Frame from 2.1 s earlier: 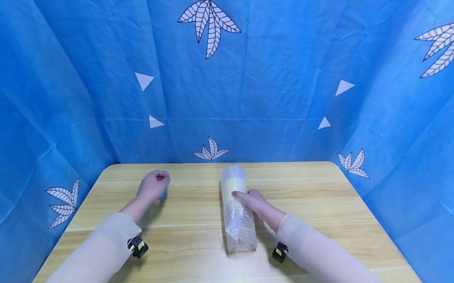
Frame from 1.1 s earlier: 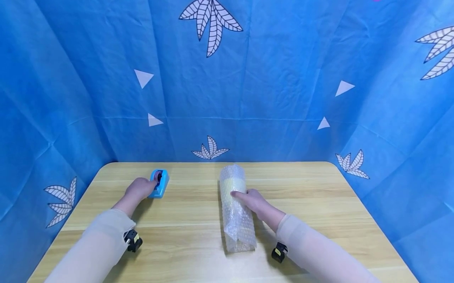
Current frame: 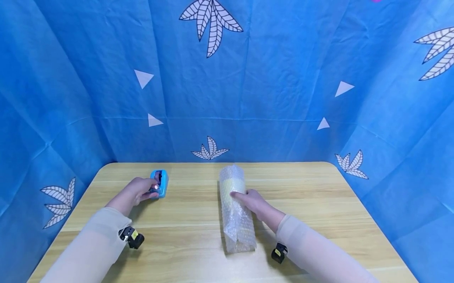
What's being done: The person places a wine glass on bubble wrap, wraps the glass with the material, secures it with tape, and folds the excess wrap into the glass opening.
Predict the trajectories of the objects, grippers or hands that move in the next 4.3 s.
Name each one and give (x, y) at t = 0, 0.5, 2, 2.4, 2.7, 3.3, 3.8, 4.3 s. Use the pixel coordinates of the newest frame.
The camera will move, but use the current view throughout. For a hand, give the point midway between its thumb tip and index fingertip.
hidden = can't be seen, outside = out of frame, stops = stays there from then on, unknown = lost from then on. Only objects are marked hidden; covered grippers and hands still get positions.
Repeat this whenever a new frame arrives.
left hand: (152, 186) (155, 189) (156, 190) (156, 193) (156, 193) (162, 197) (168, 200) (175, 197)

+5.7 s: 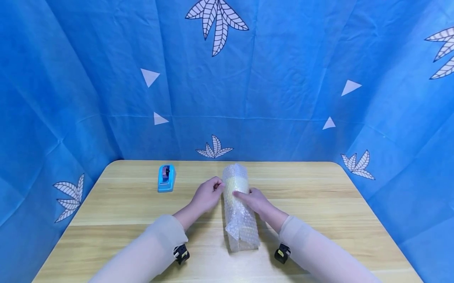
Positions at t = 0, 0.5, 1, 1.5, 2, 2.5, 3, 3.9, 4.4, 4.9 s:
left hand: (221, 186) (227, 187) (231, 185) (228, 186) (226, 186) (226, 190) stops

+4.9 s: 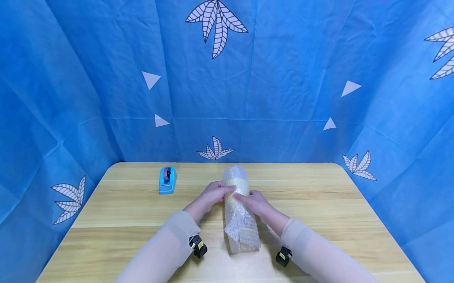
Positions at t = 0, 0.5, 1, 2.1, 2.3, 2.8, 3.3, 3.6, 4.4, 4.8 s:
bubble-wrapped wine glass: (240, 208) (241, 207) (241, 207) (240, 208) (241, 208) (240, 207) (240, 205) (239, 201) (238, 190) (239, 186)
left hand: (229, 190) (229, 188) (228, 188) (228, 188) (227, 188) (230, 189) (229, 187) (226, 181) (225, 170) (227, 169)
right hand: (236, 196) (236, 192) (237, 188) (239, 186) (240, 185) (241, 187) (240, 185) (240, 181) (244, 168) (245, 167)

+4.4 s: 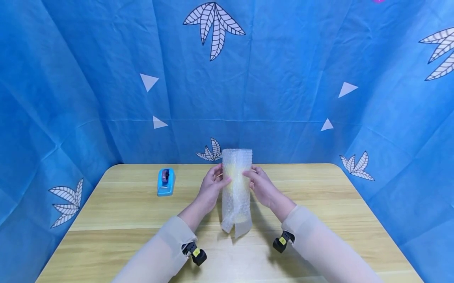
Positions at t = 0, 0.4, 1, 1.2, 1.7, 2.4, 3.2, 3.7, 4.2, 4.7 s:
left hand: (224, 171) (225, 170) (226, 169) (226, 167) (229, 166) (229, 166) (229, 164) (229, 164) (228, 164) (226, 165)

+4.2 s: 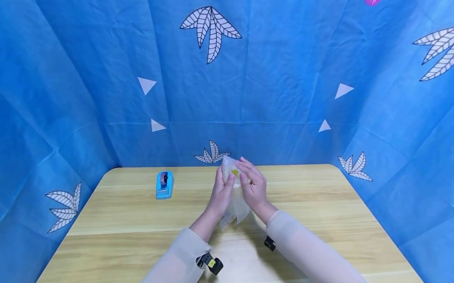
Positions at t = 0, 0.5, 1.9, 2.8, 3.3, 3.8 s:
left hand: (226, 166) (224, 167) (236, 177) (238, 181) stops
right hand: (236, 170) (236, 172) (244, 168) (245, 166) (243, 166) (240, 177)

